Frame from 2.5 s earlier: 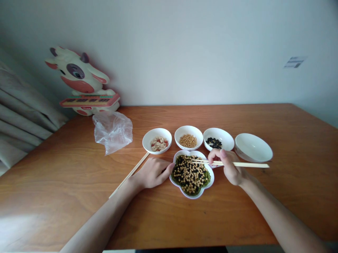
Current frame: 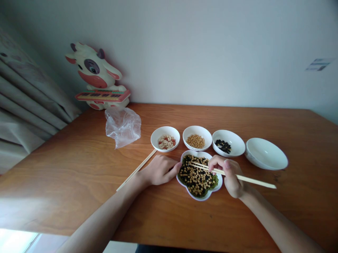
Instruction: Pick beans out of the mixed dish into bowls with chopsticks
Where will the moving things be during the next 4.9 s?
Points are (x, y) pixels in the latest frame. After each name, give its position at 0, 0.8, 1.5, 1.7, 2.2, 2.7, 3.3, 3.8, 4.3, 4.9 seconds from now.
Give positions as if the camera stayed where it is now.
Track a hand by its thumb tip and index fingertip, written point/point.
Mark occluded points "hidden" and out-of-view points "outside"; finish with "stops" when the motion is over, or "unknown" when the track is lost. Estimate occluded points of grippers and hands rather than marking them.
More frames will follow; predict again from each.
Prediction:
pair of wooden chopsticks: (232, 175) (232, 175) (231, 176) (232, 175) (234, 177) (232, 177) (242, 174) (260, 171) (236, 174) (232, 176)
right hand: (225, 163)/(212, 175) (224, 163)/(211, 174) (222, 163)/(211, 175) (223, 162)/(212, 174) (227, 163)/(213, 175) (224, 164)/(211, 175) (236, 160)/(217, 171) (274, 156)/(234, 160) (233, 159)/(216, 179) (225, 162)/(213, 179)

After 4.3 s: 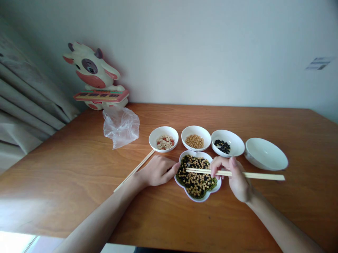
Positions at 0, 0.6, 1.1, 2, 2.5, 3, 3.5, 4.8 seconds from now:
pair of wooden chopsticks: (234, 174) (231, 177) (234, 174) (232, 177) (232, 177) (251, 171) (256, 167) (226, 183)
right hand: (232, 159)/(215, 179) (223, 162)/(212, 179) (230, 158)/(213, 177) (223, 163)/(212, 178) (222, 164)/(212, 179) (259, 154)/(230, 173) (262, 150)/(232, 158) (218, 170)/(207, 186)

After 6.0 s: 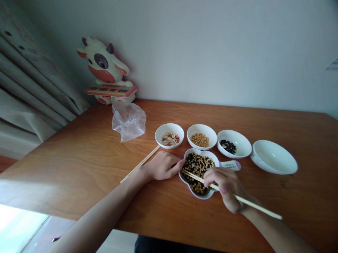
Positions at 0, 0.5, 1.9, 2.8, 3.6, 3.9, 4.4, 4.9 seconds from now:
pair of wooden chopsticks: (229, 193) (228, 197) (236, 190) (257, 204) (248, 178) (231, 184) (228, 185) (228, 186)
right hand: (220, 186)/(207, 190) (220, 197)/(207, 192) (230, 181)/(214, 187) (262, 203)/(225, 192) (251, 165)/(224, 175) (229, 174)/(210, 183) (224, 174)/(207, 184) (225, 175)/(208, 184)

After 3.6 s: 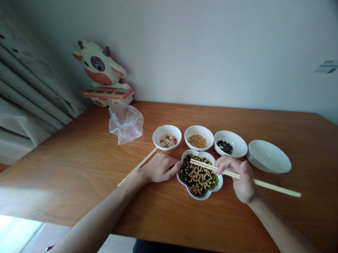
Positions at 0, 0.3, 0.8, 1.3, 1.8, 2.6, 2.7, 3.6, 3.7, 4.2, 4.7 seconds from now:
pair of wooden chopsticks: (243, 178) (228, 184) stops
right hand: (246, 165)/(221, 176) (225, 174)/(207, 183) (221, 174)/(205, 185) (222, 175)/(206, 185) (220, 174)/(206, 186) (222, 176)/(206, 185) (222, 176)/(206, 186) (215, 175)/(205, 185) (214, 174)/(206, 185) (223, 176)/(206, 186) (222, 176)/(207, 186)

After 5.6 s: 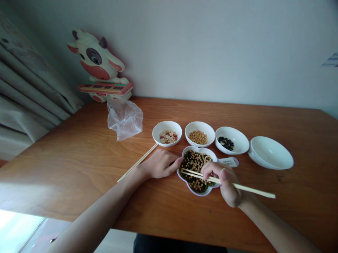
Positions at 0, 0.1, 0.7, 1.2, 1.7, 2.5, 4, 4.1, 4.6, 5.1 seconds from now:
pair of wooden chopsticks: (227, 183) (227, 183) (233, 182) (270, 177) (269, 166) (246, 169) (253, 168) (257, 168) (248, 166) (246, 168)
right hand: (223, 172)/(207, 182) (222, 172)/(207, 182) (230, 170)/(210, 182) (301, 170)/(247, 166) (290, 152)/(245, 156) (242, 154)/(223, 167) (250, 153)/(228, 166) (254, 153)/(229, 166) (249, 152)/(225, 166) (238, 154)/(222, 167)

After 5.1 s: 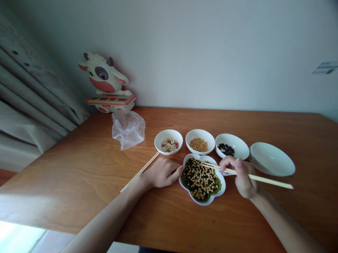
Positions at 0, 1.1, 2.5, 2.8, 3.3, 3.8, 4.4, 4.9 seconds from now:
pair of wooden chopsticks: (246, 175) (246, 178) (251, 181) (247, 184) (250, 185) (247, 181) (249, 180) (279, 184)
right hand: (238, 162)/(224, 174) (240, 167)/(225, 176) (242, 169)/(229, 177) (233, 171)/(226, 178) (238, 170)/(227, 178) (235, 166)/(225, 177) (235, 164)/(225, 176) (315, 180)/(256, 177)

